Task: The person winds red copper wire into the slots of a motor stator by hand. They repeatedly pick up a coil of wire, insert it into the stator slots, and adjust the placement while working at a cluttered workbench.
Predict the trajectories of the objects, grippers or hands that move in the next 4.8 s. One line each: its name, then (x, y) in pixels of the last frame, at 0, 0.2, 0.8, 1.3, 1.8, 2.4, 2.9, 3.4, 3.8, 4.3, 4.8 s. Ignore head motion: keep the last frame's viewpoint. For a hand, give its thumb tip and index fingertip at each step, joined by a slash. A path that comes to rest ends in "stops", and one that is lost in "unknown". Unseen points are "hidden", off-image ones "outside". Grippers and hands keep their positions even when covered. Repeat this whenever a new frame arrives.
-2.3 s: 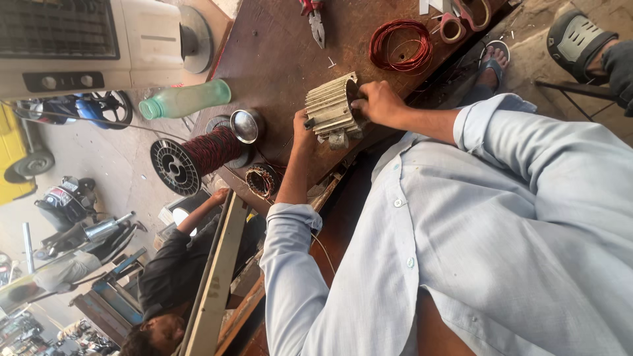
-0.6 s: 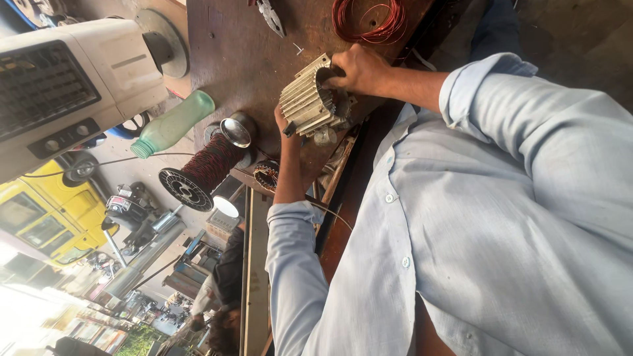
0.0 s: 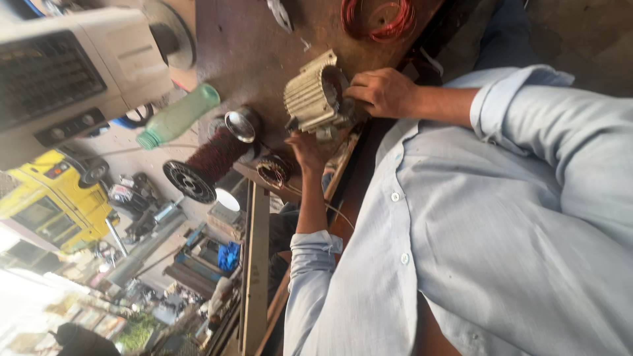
ribbed metal motor stator housing: (318, 96) (322, 94) (321, 93) (314, 97) (305, 82) (311, 107) stops
red copper wire coil: (379, 15) (379, 15) (379, 15) (379, 15) (379, 15) (355, 25) (343, 45) (376, 34) (382, 34) (383, 56) (378, 64)
left hand: (289, 131)/(297, 113) (321, 128)/(308, 111) (327, 128)/(320, 120) (320, 122)/(301, 107) (317, 109)/(298, 92) (373, 118)/(363, 109) (420, 82)/(407, 59) (415, 70)/(366, 39) (402, 45)/(396, 29) (375, 60)/(380, 48) (374, 60)/(381, 51)
right hand: (361, 105)/(347, 96) (360, 102)/(344, 91) (361, 109)/(351, 95) (357, 92)/(338, 91) (357, 88)/(336, 86) (366, 44)/(373, 31) (359, 27)/(357, 15) (392, 11)/outside (407, 9)/outside (400, 46)/(400, 5) (388, 48)/(391, 39)

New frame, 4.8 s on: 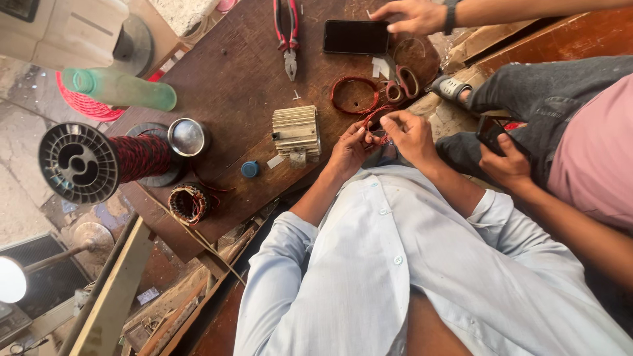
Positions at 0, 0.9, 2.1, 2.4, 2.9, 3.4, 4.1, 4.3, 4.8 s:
red copper wire coil: (381, 126) (375, 132) (369, 137) (370, 129) (371, 150) (363, 160) (363, 132) (363, 136) (351, 137)
left hand: (362, 128)/(368, 125) (367, 132)/(371, 135) (346, 137)/(352, 147) (338, 134)/(346, 144) (338, 140)/(342, 148) (345, 145)/(347, 140) (363, 158)/(365, 146) (368, 158)/(367, 150) (344, 145)/(352, 141)
right hand: (384, 121)/(385, 118) (375, 142)/(373, 133) (384, 120)/(377, 112) (378, 117)/(377, 108) (369, 122)/(364, 121) (358, 133)/(354, 130) (366, 114)/(360, 113) (366, 114)/(362, 113) (360, 138)/(368, 107)

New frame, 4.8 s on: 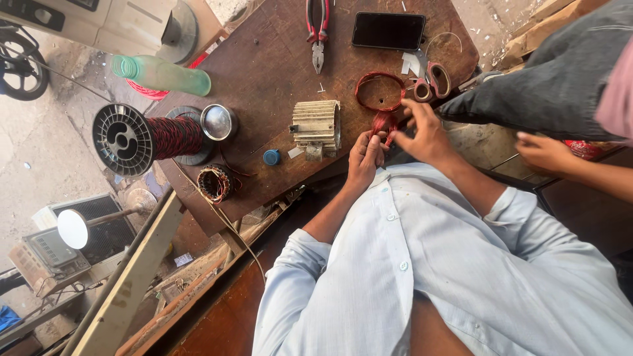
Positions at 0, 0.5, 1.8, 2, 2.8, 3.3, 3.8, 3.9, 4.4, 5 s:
red copper wire coil: (384, 131) (386, 139) (365, 161) (353, 169) (361, 164) (366, 161) (365, 156) (358, 157) (368, 161) (379, 166)
left hand: (376, 137)/(385, 134) (380, 143)/(392, 140) (351, 165)/(357, 178) (336, 171)/(347, 180) (355, 170)/(365, 171) (356, 169)/(370, 170) (353, 159)/(365, 161) (353, 162)/(365, 163) (349, 159)/(363, 165) (350, 164)/(363, 169)
right hand: (393, 132)/(405, 101) (373, 112)/(384, 88) (386, 140)/(376, 128) (403, 133)/(390, 129) (368, 169)/(355, 167) (357, 157)/(347, 153) (366, 152)/(354, 131) (365, 154)/(352, 140) (368, 158)/(351, 155) (396, 150)/(391, 147)

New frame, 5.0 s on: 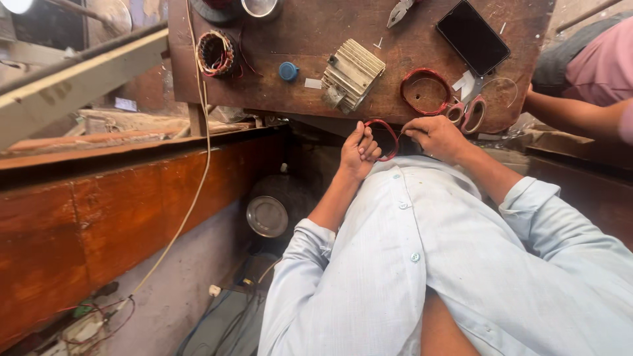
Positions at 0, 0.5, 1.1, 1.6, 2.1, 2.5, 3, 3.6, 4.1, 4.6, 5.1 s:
red copper wire coil: (381, 139) (380, 133) (382, 136) (378, 131) (363, 135) (362, 139) (357, 132) (349, 135) stops
left hand: (357, 120)/(365, 133) (356, 115)/(365, 127) (355, 128)/(369, 137) (351, 122)/(362, 134) (341, 122)/(343, 134) (349, 137)/(340, 125) (356, 149)/(344, 138) (351, 152)/(335, 140) (348, 150)/(332, 145) (351, 145)/(339, 138) (346, 141)/(336, 140)
right hand: (407, 135)/(403, 129) (406, 142)/(402, 136) (389, 125)/(382, 122) (387, 109)/(383, 103) (378, 154)/(375, 135) (381, 153)/(384, 141) (376, 149)/(381, 134) (371, 155)/(377, 139) (369, 154)/(379, 140) (366, 154)/(340, 120) (365, 144)/(345, 118)

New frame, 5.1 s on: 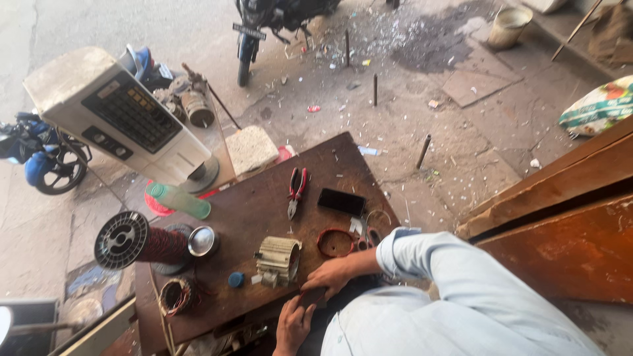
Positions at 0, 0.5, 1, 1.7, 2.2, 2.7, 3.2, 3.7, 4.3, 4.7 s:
ribbed metal motor stator housing: (278, 259) (278, 259) (278, 259) (278, 259) (278, 259) (278, 259) (278, 259) (278, 259) (288, 231) (288, 250)
red copper wire coil: (312, 297) (312, 300) hidden hidden hidden hidden (291, 290) (300, 263) (316, 239) (303, 261)
left hand: (313, 307)/(305, 311) (312, 309)/(305, 313) (314, 308)/(303, 299) (312, 304)/(302, 304) (315, 299)/(306, 297) (315, 283)/(308, 273) (311, 273)/(307, 260) (295, 255)/(294, 236) (258, 237)/(271, 237) (273, 253)/(279, 253)
right hand: (329, 301)/(303, 289) (327, 300)/(307, 294) (312, 308)/(286, 302) (314, 292)/(298, 292) (316, 285)/(303, 286) (308, 289)/(297, 290) (304, 287)/(290, 286) (302, 261)/(304, 257) (327, 246)/(325, 236) (315, 256)/(309, 246)

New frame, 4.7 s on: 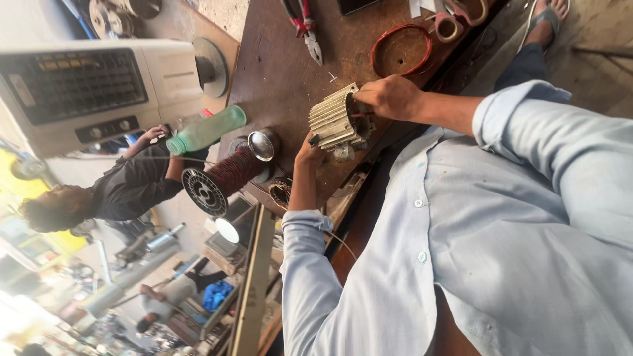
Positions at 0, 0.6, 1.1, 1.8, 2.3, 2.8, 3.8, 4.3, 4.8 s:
ribbed metal motor stator housing: (338, 121) (345, 110) (347, 111) (348, 112) (345, 118) (349, 124) (359, 125) (362, 122) (349, 117)
left hand: (327, 126)/(333, 120) (329, 120)/(335, 116) (336, 118)/(338, 118) (330, 124)/(333, 120) (327, 134)/(331, 130) (338, 132)/(331, 127) (348, 126)/(344, 119) (349, 130)/(346, 120) (326, 124)/(322, 105)
right hand: (372, 100)/(358, 95) (366, 99)/(366, 98) (370, 103)/(366, 104) (367, 106)/(358, 96) (368, 96)/(360, 97) (373, 105)/(377, 103) (362, 115)/(348, 104) (368, 107)/(352, 103) (368, 95)/(356, 92)

